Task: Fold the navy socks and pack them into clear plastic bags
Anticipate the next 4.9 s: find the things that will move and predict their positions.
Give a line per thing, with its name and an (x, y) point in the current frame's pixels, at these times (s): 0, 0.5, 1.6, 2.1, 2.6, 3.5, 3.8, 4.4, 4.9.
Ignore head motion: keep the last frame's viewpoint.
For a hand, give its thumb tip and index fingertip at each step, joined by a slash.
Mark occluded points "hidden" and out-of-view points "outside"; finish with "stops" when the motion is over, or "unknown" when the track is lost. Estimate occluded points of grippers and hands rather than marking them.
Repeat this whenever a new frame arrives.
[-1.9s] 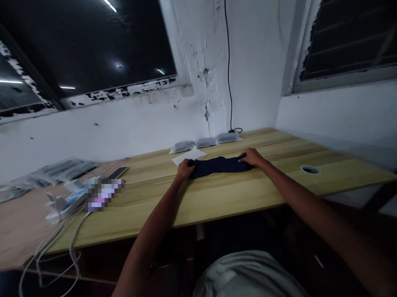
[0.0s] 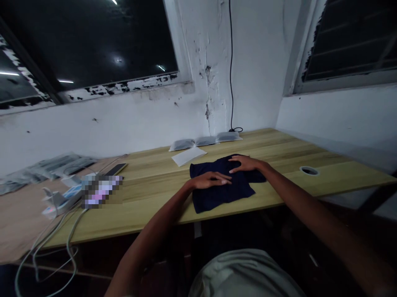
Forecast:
navy fabric garment: (222, 184) (217, 172) (217, 171) (215, 170) (215, 173) (219, 173) (214, 172) (220, 169) (220, 168)
left hand: (225, 185)/(231, 185) (191, 164)/(193, 161) (188, 172)/(188, 163) (186, 169)/(191, 167) (186, 167)/(191, 167) (194, 174)/(204, 173) (191, 170)/(196, 168) (197, 170)/(197, 176) (199, 166)/(199, 168)
right hand: (230, 172)/(227, 161) (241, 152)/(239, 150) (253, 165)/(241, 159) (251, 164)/(240, 164) (252, 164)/(240, 164) (254, 162)/(241, 161) (249, 164)/(241, 163) (248, 163)/(242, 163) (242, 159)/(243, 158)

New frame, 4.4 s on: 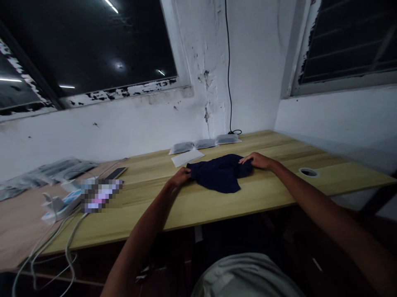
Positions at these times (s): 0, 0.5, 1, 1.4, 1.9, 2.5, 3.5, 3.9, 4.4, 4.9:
navy fabric garment: (220, 172) (220, 170) (219, 167) (217, 167) (218, 166) (206, 164) (232, 157) (214, 174) (209, 189) (214, 160)
clear plastic bag: (187, 157) (187, 157) (187, 157) (187, 157) (187, 157) (187, 157) (198, 160) (202, 162) (219, 165) (216, 163)
left hand: (197, 173)/(197, 178) (199, 169)/(199, 171) (192, 164)/(192, 167) (188, 166)/(185, 172) (191, 172)/(187, 177) (197, 160)/(194, 161) unknown
right hand: (248, 165)/(241, 166) (242, 161)/(243, 160) (242, 161)/(250, 165) (241, 160)/(250, 163) (241, 159)/(243, 160) (210, 186)/(206, 175) (234, 151)/(233, 143) (226, 175)/(213, 166) (212, 182)/(202, 182) (220, 168)/(219, 168)

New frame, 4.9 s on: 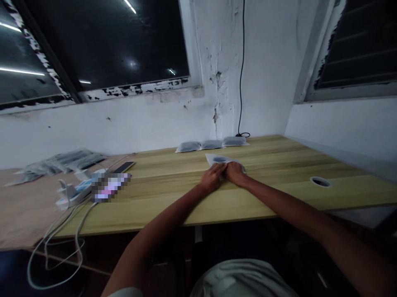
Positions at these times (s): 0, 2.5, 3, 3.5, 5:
navy fabric garment: (220, 161) (222, 167) (221, 166) (202, 160) (189, 155)
clear plastic bag: (224, 163) (221, 167) (220, 166) (202, 160) (189, 155)
left hand: (219, 177)/(227, 165) (218, 185)/(222, 174) (218, 183)/(222, 173) (199, 172)/(200, 167) (176, 160)/(178, 154)

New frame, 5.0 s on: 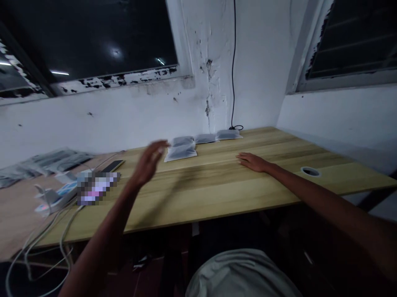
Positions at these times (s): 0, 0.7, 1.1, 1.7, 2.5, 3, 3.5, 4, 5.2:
navy fabric garment: (181, 152) (181, 152) (183, 153) (211, 156) (218, 155) (219, 155) (214, 156) (213, 158) (217, 166)
clear plastic bag: (181, 152) (181, 152) (183, 153) (211, 156) (218, 155) (219, 155) (214, 156) (212, 158) (215, 159)
left hand: (166, 158)/(168, 152) (171, 176)/(170, 170) (187, 156)/(179, 148) (223, 163)/(214, 154) (207, 172)/(210, 170) (209, 171)/(209, 173) (199, 168)/(199, 169) (206, 169)/(204, 166) (210, 166)/(212, 165)
right hand: (239, 162)/(236, 157) (250, 161)/(248, 156) (250, 161)/(247, 156) (251, 161)/(247, 156) (214, 169)/(210, 164) (213, 170)/(211, 170) (227, 164)/(226, 163) (226, 164)/(228, 162) (222, 167)/(218, 165)

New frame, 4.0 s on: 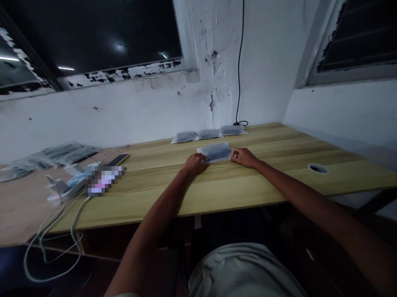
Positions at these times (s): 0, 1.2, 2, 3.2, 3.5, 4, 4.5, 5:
navy fabric garment: (216, 153) (220, 161) (222, 158) (222, 159) (222, 160) (224, 181) (218, 168) (216, 167)
clear plastic bag: (215, 153) (218, 154) (205, 149) (209, 145) stops
left hand: (208, 164)/(206, 160) (213, 161)/(215, 160) (207, 149)/(212, 153) (194, 163)/(194, 153) (197, 154)/(196, 154) (197, 165)/(200, 167) (209, 169)/(205, 160) (201, 160)/(200, 156)
right hand: (230, 160)/(232, 158) (225, 163)/(221, 160) (225, 148)/(223, 151) (250, 150)/(242, 142) (242, 157)/(243, 155) (254, 153)/(246, 156) (234, 161)/(233, 155) (231, 166)/(225, 150)

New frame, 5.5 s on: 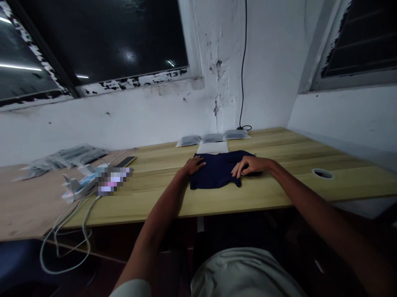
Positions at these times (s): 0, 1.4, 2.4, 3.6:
navy fabric garment: (218, 170) (219, 170) (220, 162) (219, 154)
left hand: (204, 164)/(204, 160) (200, 175)/(201, 174) (194, 160)/(189, 162) (217, 157)/(214, 157)
right hand: (241, 176)/(237, 179) (254, 166)/(245, 165) (244, 157)/(252, 155) (216, 174)/(214, 169)

